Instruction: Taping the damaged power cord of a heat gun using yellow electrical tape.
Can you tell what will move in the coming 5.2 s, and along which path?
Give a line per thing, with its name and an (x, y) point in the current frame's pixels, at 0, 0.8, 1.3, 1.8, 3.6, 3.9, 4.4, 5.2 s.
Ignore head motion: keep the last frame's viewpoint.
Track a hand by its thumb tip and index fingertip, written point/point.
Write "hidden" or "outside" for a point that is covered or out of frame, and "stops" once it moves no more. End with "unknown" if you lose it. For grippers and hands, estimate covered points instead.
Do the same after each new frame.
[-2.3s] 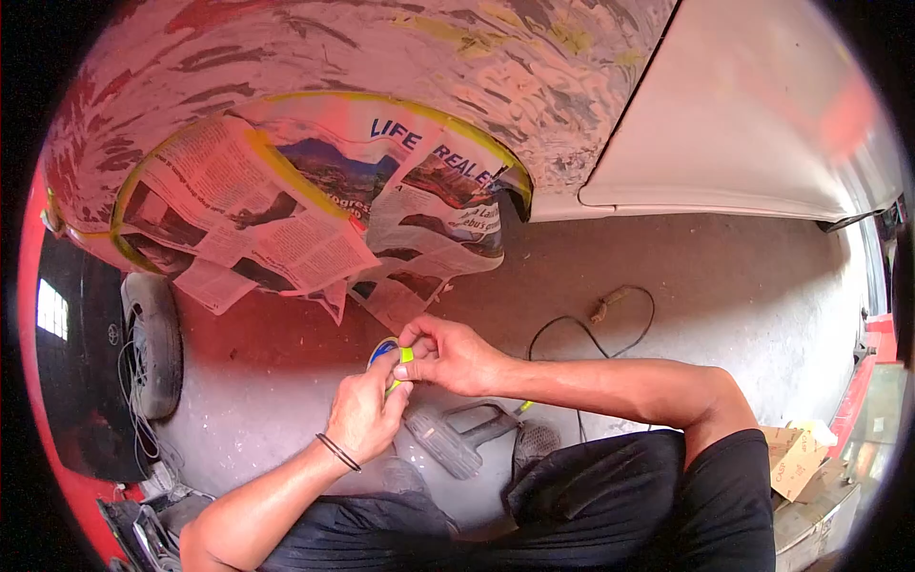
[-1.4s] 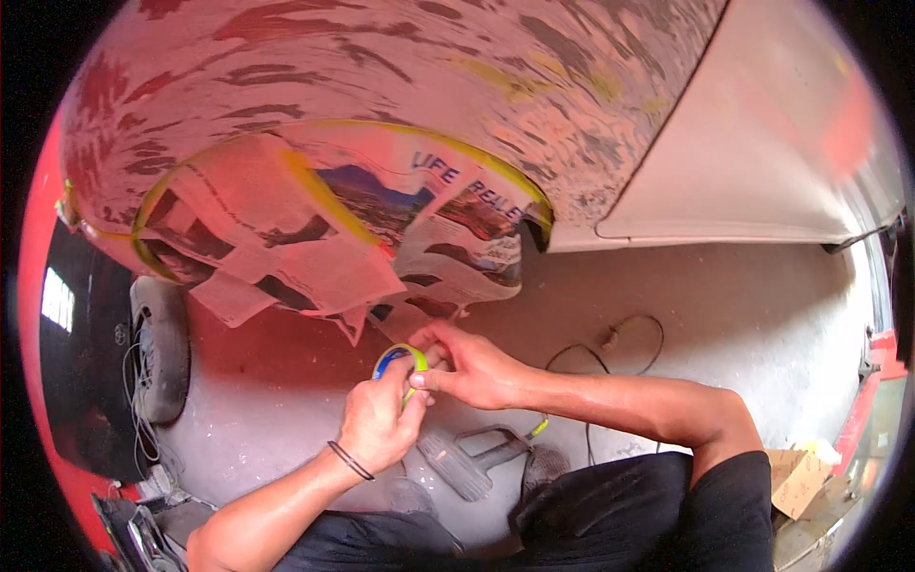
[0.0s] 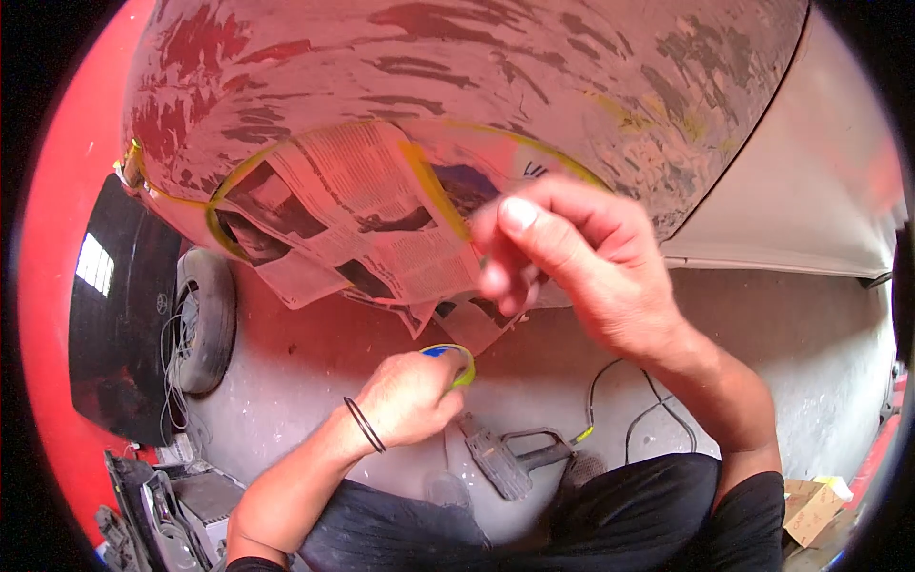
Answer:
roll of yellow tape: (449, 368) (457, 327) (442, 322) (442, 271) (461, 351) (450, 342) (475, 362) (547, 374)
strip of yellow tape: hidden hidden hidden hidden (514, 360) (500, 342) (510, 384) (645, 444)
left hand: (463, 395)/(459, 373) (474, 339)/(466, 313) (459, 331)/(454, 308) (462, 320)/(462, 272) (468, 362)/(460, 360) (463, 373)/(457, 361) (485, 383)/(481, 376) (563, 407)/(565, 396)
right hand: (512, 214)/(487, 224) (505, 263)/(492, 252) (533, 187)/(509, 191) (487, 297)/(481, 254) (557, 352)/(563, 356) (552, 348)/(557, 326) (523, 388)/(526, 380) (651, 436)/(647, 439)

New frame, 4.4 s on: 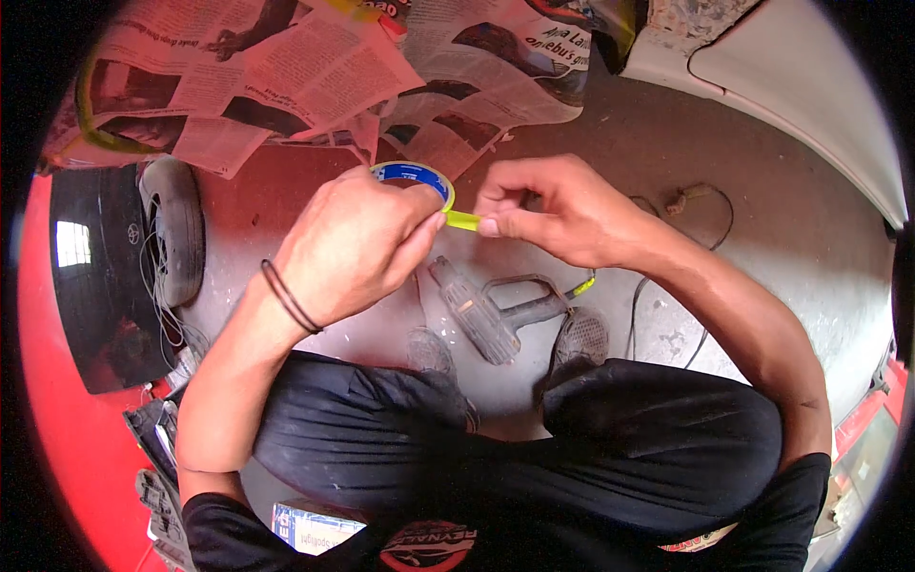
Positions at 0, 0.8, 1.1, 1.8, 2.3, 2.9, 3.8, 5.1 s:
roll of yellow tape: (412, 190) (536, 206) stops
strip of yellow tape: (466, 220) (655, 312) (637, 319) (601, 294) (583, 300) (587, 295) (593, 297) (567, 280)
left hand: (426, 222)/(422, 210) (555, 250)/(558, 235) (584, 297)/(577, 287) (555, 301)/(551, 294) (569, 318)/(559, 308) (573, 307)/(571, 294) (574, 292)/(567, 300) (568, 297)/(561, 301)
right hand: (487, 227)/(493, 214) (663, 304)/(659, 305) (642, 310)/(639, 311) (607, 302)/(608, 301) (589, 307)/(595, 310) (593, 302)/(603, 309) (591, 303)/(606, 311) (581, 291)/(572, 297)

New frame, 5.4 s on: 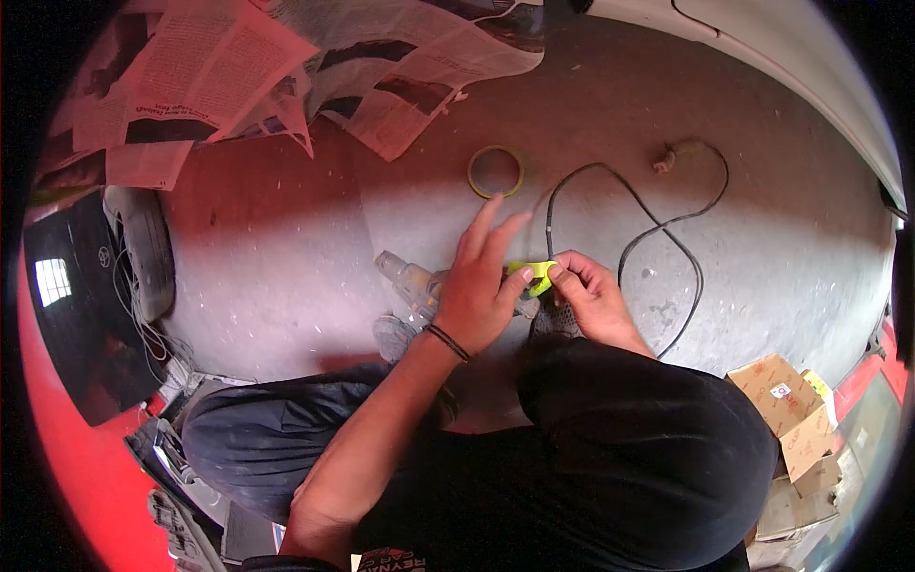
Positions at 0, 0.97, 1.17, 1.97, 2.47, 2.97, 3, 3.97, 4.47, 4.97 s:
gray corded heat gun: (432, 295) (436, 286) (434, 287) (462, 298) (448, 293) (444, 288) (443, 289) (440, 298) stops
strip of yellow tape: (536, 272) (541, 264) (546, 267) (553, 252) (577, 262) (575, 257) (573, 260) (558, 266) (567, 282) (558, 272)
left hand: (527, 265)/(519, 235) (556, 267)/(530, 267) (550, 260)/(528, 262) (486, 221)/(496, 218) (560, 278)/(546, 266) (557, 269)/(555, 267) (556, 270)/(555, 268) (567, 288)/(557, 285) (567, 296)/(559, 293) (563, 303)/(558, 302)
right hand: (553, 268)/(544, 278) (554, 267)/(549, 273) (551, 270)/(543, 265) (542, 264)/(534, 254) (576, 274)/(575, 254) (574, 255)/(573, 262) (569, 254)/(568, 262) (548, 246)/(571, 222) (547, 268)/(582, 255) (564, 293)/(562, 274)

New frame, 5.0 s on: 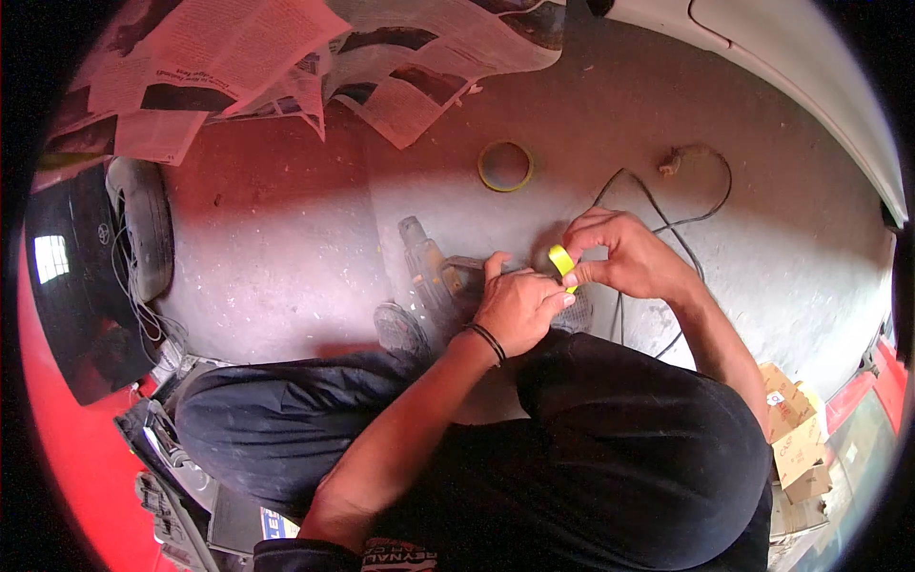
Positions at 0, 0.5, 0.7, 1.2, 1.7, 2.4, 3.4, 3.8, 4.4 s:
strip of yellow tape: (563, 265) (574, 288) (579, 279) (580, 270) (581, 262) (562, 251) (578, 285) (582, 288) (587, 293)
left hand: (566, 296)/(561, 295) (557, 296)/(557, 298) (558, 289)/(556, 291) (559, 282)/(553, 295) (567, 264)/(562, 279) (578, 268)/(569, 267) (579, 298)/(568, 297) (571, 303)/(566, 299) (569, 301)/(558, 303)
right hand: (569, 285)/(568, 267) (587, 297)/(584, 287) (601, 304)/(594, 296) (567, 275)/(564, 279) (616, 252)/(597, 267) (594, 225)/(605, 214) (568, 268)/(585, 261) (577, 291)/(572, 290) (610, 267)/(600, 264)

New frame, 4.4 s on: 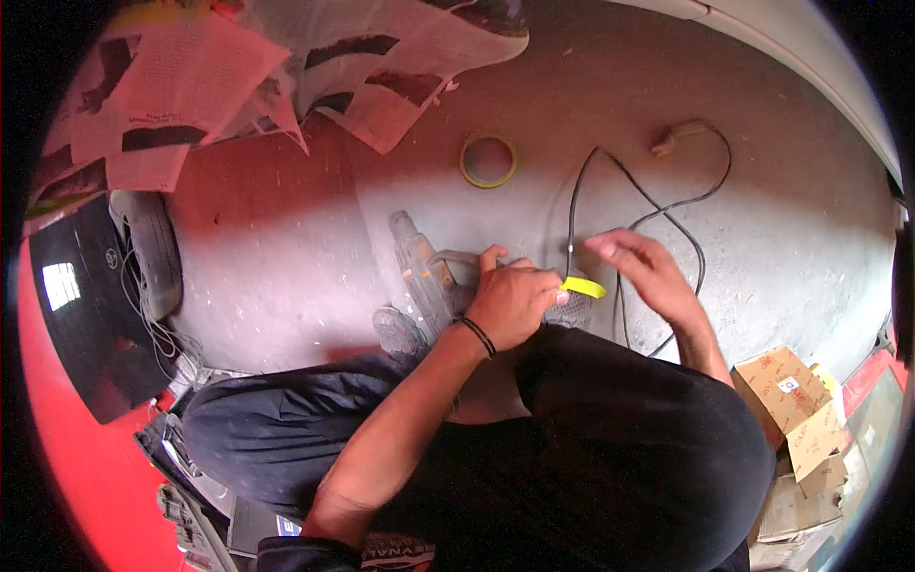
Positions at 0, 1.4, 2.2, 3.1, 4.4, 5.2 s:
strip of yellow tape: (580, 287) (552, 245) hidden (564, 246) (546, 233) (542, 234)
left hand: (562, 297)/(552, 299) (558, 271)/(546, 251) (560, 242)/(543, 247) (560, 237)/(551, 236) (538, 223)/(543, 223) (538, 233)/(536, 233)
right hand: (601, 259)/(592, 256) (561, 252)/(555, 251) (558, 257)/(553, 253) (565, 252)/(554, 255) (554, 235)/(543, 229) (548, 242)/(549, 225)

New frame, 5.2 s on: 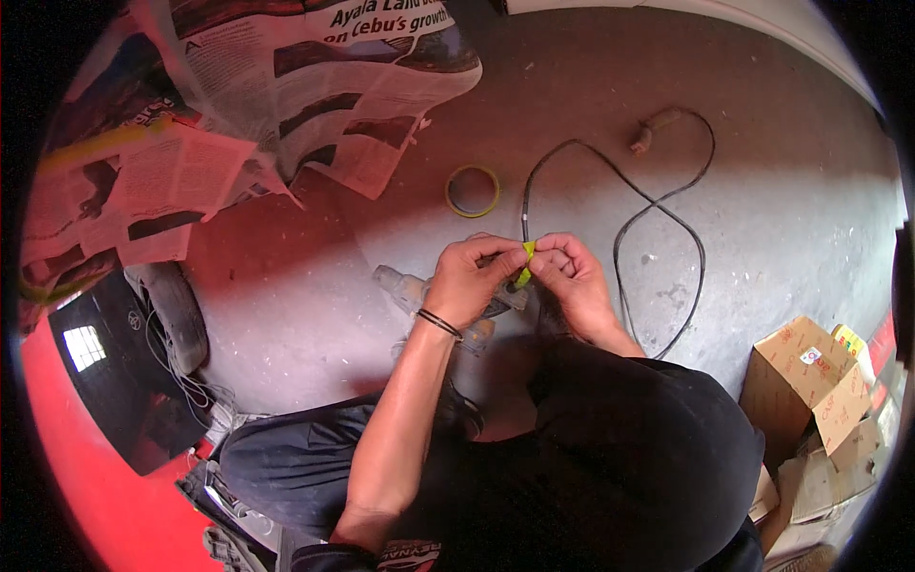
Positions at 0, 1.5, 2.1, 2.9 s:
strip of yellow tape: (528, 255) (518, 260) (540, 217) (547, 249)
left hand: (522, 255)/(521, 254) (524, 235)/(519, 259) (466, 277)/(468, 294) (277, 480)/(263, 471)
right hand: (534, 261)/(534, 244) (506, 291)/(497, 283) (535, 233)/(531, 241) (548, 223)/(546, 214)

